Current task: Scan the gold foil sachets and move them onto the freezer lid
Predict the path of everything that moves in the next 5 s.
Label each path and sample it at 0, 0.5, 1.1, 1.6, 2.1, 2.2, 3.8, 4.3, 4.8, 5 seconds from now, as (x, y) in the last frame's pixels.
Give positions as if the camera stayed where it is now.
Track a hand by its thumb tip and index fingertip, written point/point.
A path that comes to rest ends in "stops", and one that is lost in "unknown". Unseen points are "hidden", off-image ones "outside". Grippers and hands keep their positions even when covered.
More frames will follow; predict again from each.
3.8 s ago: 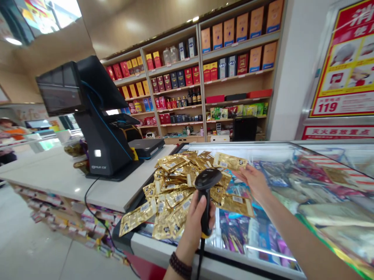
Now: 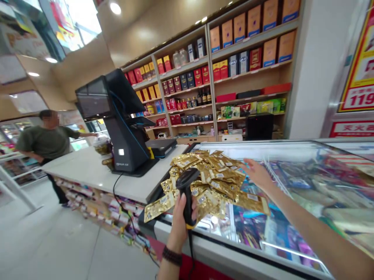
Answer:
black handheld barcode scanner: hidden (180, 195) (219, 188) (236, 196) (237, 196) (237, 196) (210, 193) (173, 194) (174, 198) (175, 197)
gold foil sachet: hidden (222, 163) (248, 168) (249, 170) (251, 170) (251, 170) hidden hidden hidden hidden
right hand: (235, 166)/(235, 162) (217, 168)/(223, 167) (259, 169)/(264, 171) (258, 172)/(259, 170) (261, 170)/(260, 167) (261, 170)/(260, 167) unknown

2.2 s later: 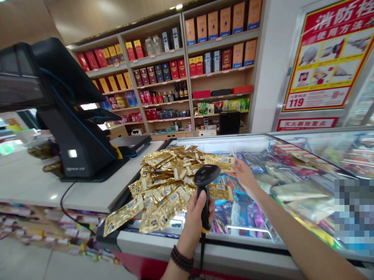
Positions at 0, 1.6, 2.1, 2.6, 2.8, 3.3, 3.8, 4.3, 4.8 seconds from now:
black handheld barcode scanner: (205, 190) (179, 191) (137, 199) (140, 202) (141, 201) (177, 190) (209, 185) stops
gold foil sachet: hidden hidden hidden (203, 166) (202, 163) (216, 156) (234, 160) stops
left hand: (205, 190)/(210, 195) (179, 190)/(184, 199) (133, 198)/(146, 196) (139, 203)/(147, 206) (140, 202)/(149, 204) (175, 192)/(184, 191) (210, 185)/(212, 196) stops

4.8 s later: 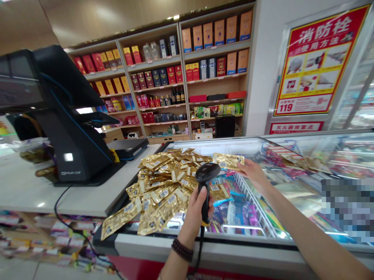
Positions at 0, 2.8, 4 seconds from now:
black handheld barcode scanner: (205, 187) (165, 193) (223, 187)
left hand: (207, 186)/(208, 195) (165, 191)/(169, 198) (226, 185)/(225, 194)

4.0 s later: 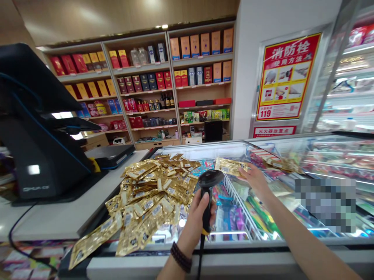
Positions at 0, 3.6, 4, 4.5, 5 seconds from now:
black handheld barcode scanner: (207, 194) (163, 203) (196, 193) stops
left hand: (209, 192)/(209, 201) (164, 200)/(167, 207) (196, 191)/(197, 196) (198, 193)/(200, 198) (199, 194)/(200, 200)

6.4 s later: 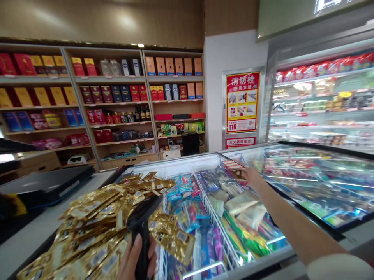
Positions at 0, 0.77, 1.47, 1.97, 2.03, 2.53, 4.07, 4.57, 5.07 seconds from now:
black handheld barcode scanner: hidden (108, 246) (126, 246) (130, 245) (130, 246) (129, 247) (120, 247) (118, 250) (124, 249)
gold foil sachet: hidden hidden (170, 235) (170, 235) (170, 235) (170, 235) (170, 235) (162, 235) (171, 197)

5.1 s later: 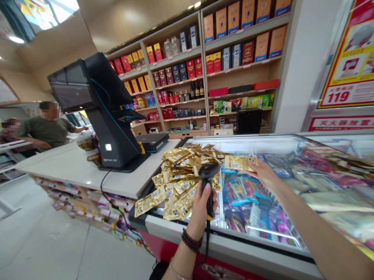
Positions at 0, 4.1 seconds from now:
black handheld barcode scanner: (208, 185) (191, 185)
left hand: (211, 183)/(210, 189) (189, 182)/(195, 191)
right hand: (244, 161)/(246, 161) (231, 157)/(239, 148)

